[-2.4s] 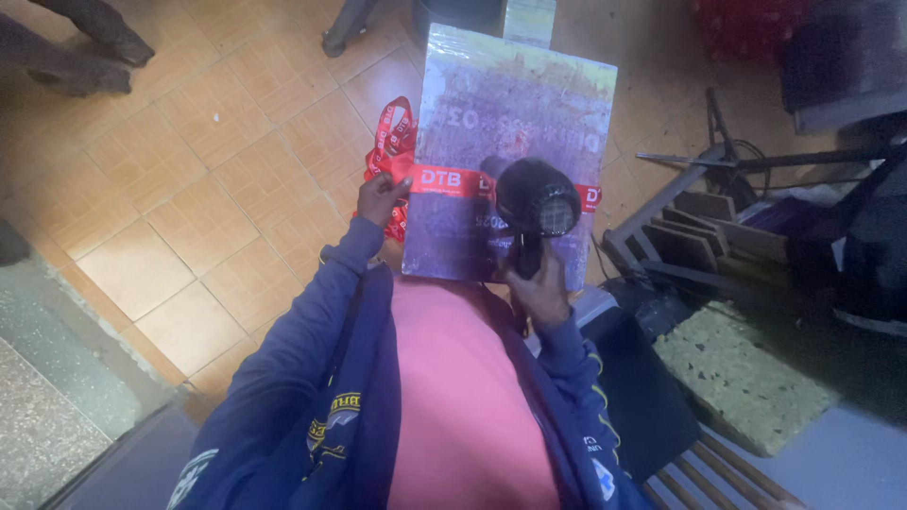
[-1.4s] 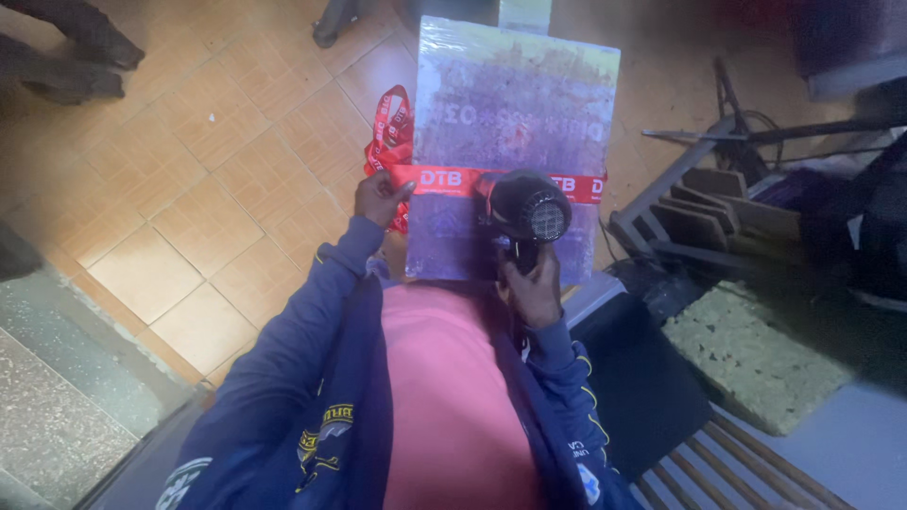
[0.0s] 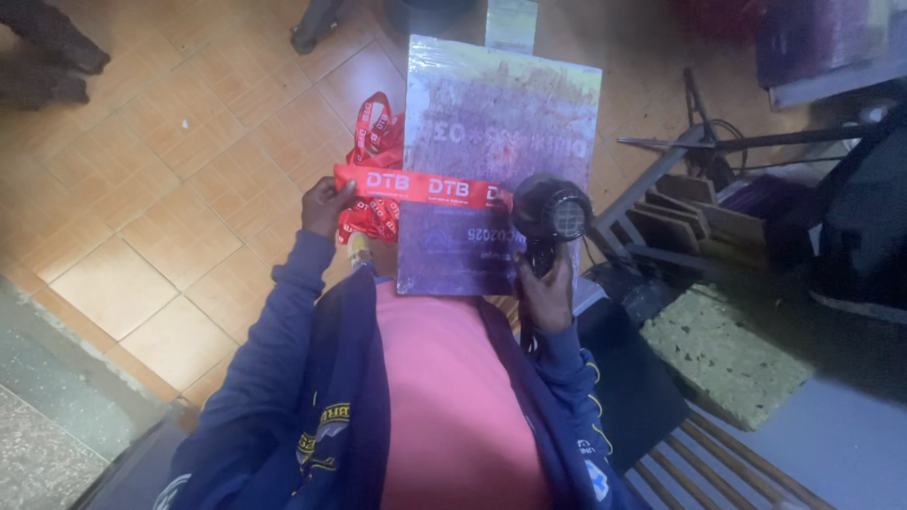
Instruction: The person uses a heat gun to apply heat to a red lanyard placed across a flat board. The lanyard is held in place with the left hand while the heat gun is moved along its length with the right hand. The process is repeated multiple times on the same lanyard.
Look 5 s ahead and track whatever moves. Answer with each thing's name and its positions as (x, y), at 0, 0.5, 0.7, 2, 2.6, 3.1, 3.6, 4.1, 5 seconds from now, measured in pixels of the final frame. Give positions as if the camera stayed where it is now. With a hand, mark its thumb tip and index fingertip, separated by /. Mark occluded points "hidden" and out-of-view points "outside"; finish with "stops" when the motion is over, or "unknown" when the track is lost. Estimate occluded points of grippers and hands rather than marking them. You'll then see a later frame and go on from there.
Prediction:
black heat gun: (550, 214) (521, 218) (500, 213) (505, 209) (523, 210) (533, 214) (536, 218) (530, 216) (517, 214)
left hand: (358, 183)/(351, 184) (389, 188)/(380, 188) (396, 191)/(386, 190) (409, 187)/(399, 202) (400, 186)/(399, 201) (378, 187)/(387, 206) (387, 189)/(383, 201) (390, 191)/(385, 190) (418, 210)/(399, 191)
right hand: (510, 263)/(531, 234) (499, 263)/(514, 237) (483, 259)/(496, 234) (488, 263)/(500, 236) (506, 262)/(517, 223) (510, 259)/(526, 233) (512, 260)/(528, 234) (508, 258)/(523, 234) (493, 258)/(508, 232)

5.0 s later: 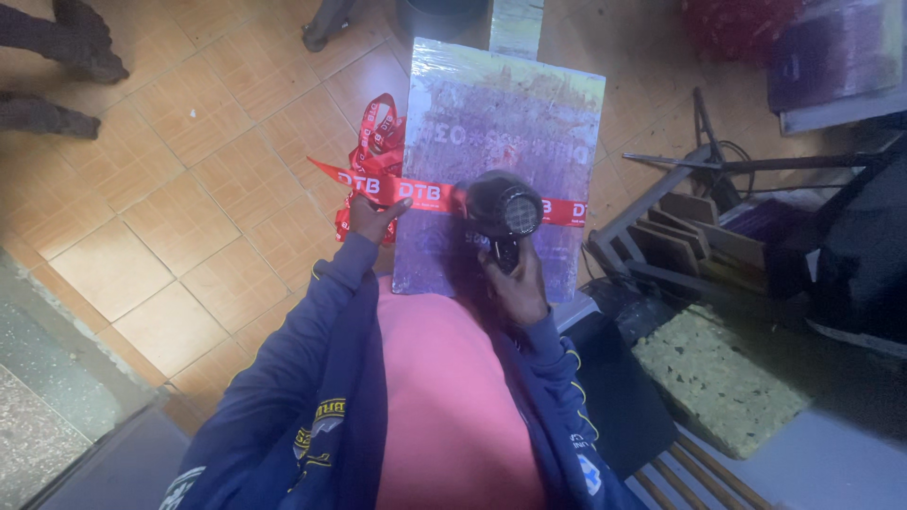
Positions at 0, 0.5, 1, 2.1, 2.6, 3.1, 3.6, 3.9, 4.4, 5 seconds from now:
black heat gun: (503, 213) (510, 218) (504, 211) (522, 217) (504, 218) (502, 214) (511, 215) (527, 214) (515, 212) (534, 213)
left hand: (411, 207)/(393, 187) (404, 199)/(388, 191) (404, 197)/(393, 208) (397, 187)/(390, 194) (392, 185)/(389, 194) (394, 186)/(389, 188) (396, 184)/(390, 190) (379, 177)/(376, 193) (351, 177)/(361, 178) (347, 189)/(351, 180)
right hand: (477, 255)/(494, 230) (485, 260)/(499, 239) (474, 253)/(491, 225) (496, 262)/(514, 237) (480, 263)/(498, 235) (480, 255)/(499, 228) (479, 262)/(499, 233) (502, 249)/(524, 227) (488, 250)/(506, 229) (503, 249)/(524, 224)

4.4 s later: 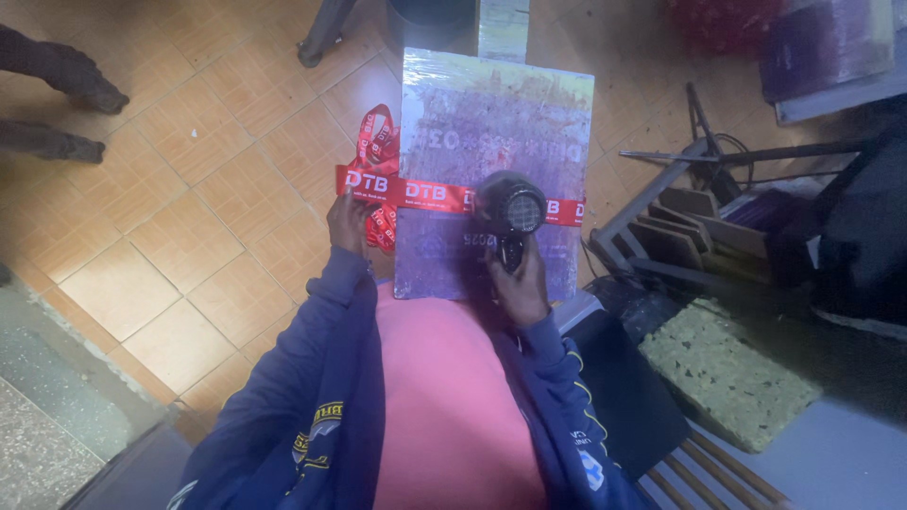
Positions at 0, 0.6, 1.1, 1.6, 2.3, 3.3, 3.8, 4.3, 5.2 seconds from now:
black heat gun: (510, 211) (530, 211) (523, 214) (506, 215) (506, 214) (471, 206) (476, 209) (519, 211) (519, 213)
left hand: (348, 186)/(359, 187) (344, 198)/(348, 189) (354, 190)/(361, 193) (365, 189)/(369, 199) (375, 186)/(373, 181) (377, 188)/(368, 180) (359, 183)/(368, 194) (341, 190)/(345, 193) (398, 200)/(385, 196)
right hand: (486, 251)/(503, 229) (501, 248)/(520, 223) (498, 257)/(516, 230) (485, 258)/(499, 242) (486, 254)/(506, 229) (462, 251)/(471, 230) (465, 255)/(474, 234) (501, 253)/(512, 236) (498, 257)/(511, 230)

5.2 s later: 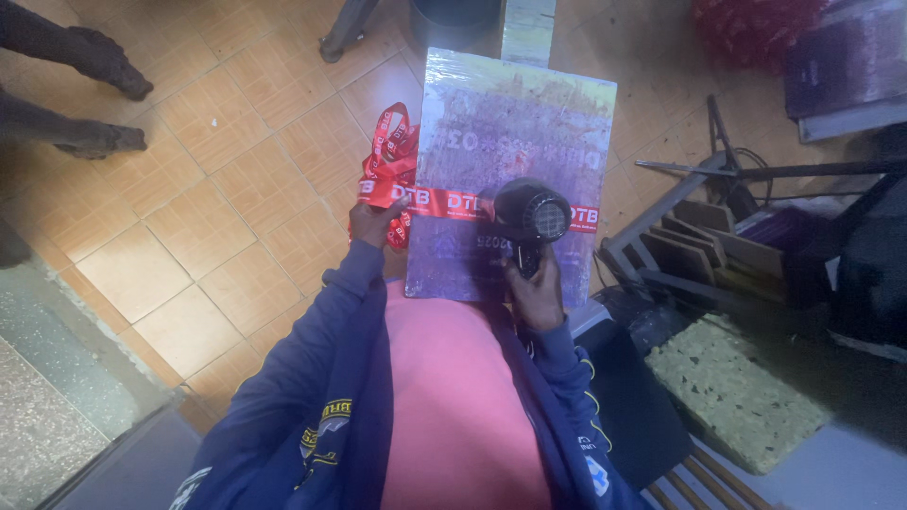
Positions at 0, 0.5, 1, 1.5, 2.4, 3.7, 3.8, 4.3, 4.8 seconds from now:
black heat gun: (530, 217) (524, 216) (523, 219) (516, 221) (503, 219) (458, 222) (455, 222) (461, 220) (470, 217)
red DTB lanyard ribbon: (432, 201) (430, 205) (429, 204) (434, 202) (425, 200) (388, 198) stops
left hand: (410, 199)/(397, 193) (393, 225)/(389, 219) (388, 190)/(391, 187) (405, 191)/(404, 192) (389, 166)/(408, 178) (306, 147)/(346, 185) (305, 147)/(344, 184) (295, 142)/(336, 183) (287, 144)/(329, 184)
right hand: (506, 260)/(522, 234) (498, 260)/(513, 243) (492, 269)/(505, 244) (493, 267)/(502, 253) (483, 263)/(494, 250) (454, 267)/(453, 244) (452, 269)/(450, 244) (453, 272)/(455, 244) (457, 263)/(466, 234)

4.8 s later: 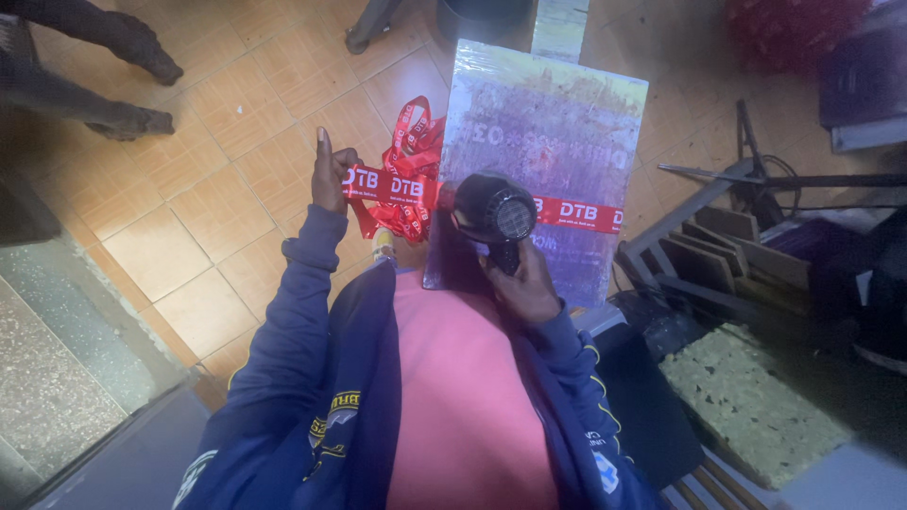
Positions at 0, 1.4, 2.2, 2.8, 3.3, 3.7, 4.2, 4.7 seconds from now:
black heat gun: (493, 214) (480, 208) (496, 204) (502, 203) (493, 204) (498, 208) (506, 200) (508, 202)
red DTB lanyard ribbon: (414, 190) (422, 191) (429, 191) (436, 192) stops
right hand: (478, 260)/(488, 231) (471, 254)/(491, 212) (484, 251)/(499, 222) (486, 248)/(501, 224) (481, 249)/(499, 218) (483, 249)/(502, 219) (489, 242)/(509, 216) (487, 252)/(503, 222)

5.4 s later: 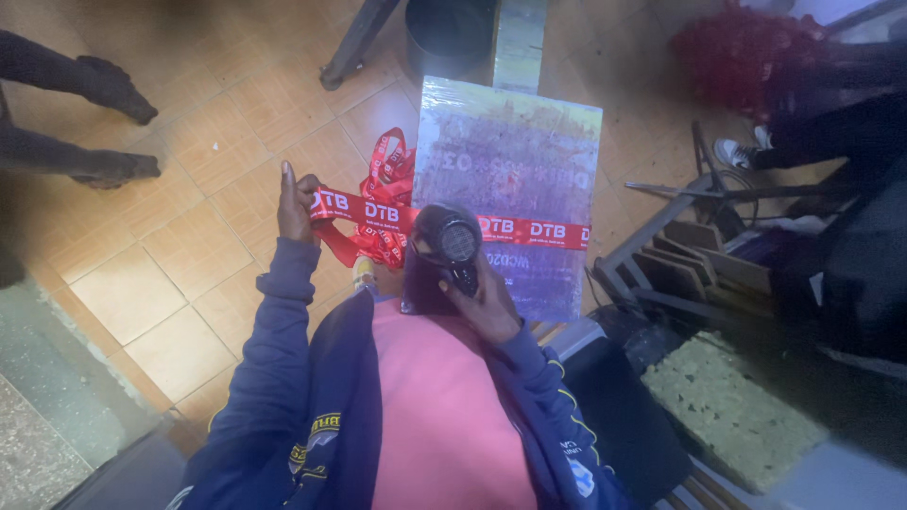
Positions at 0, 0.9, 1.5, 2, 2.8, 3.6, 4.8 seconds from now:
black heat gun: (448, 241) (500, 241) (526, 244) (527, 246) (481, 233) (487, 241) (499, 249)
red DTB lanyard ribbon: (397, 217) (422, 223) (423, 225) (423, 226) (420, 225) (419, 229) (429, 233)
left hand: (284, 165)/(322, 196) (310, 169)/(320, 196) (322, 181)/(318, 189) (363, 199)/(355, 191) (384, 200)/(381, 221) (383, 206)/(376, 223) (406, 226)/(398, 223)
right hand: (438, 281)/(454, 246) (483, 281)/(499, 259) (506, 287)/(522, 266) (505, 287)/(520, 265) (462, 276)/(478, 247) (472, 279)/(485, 255) (477, 291)/(491, 275)

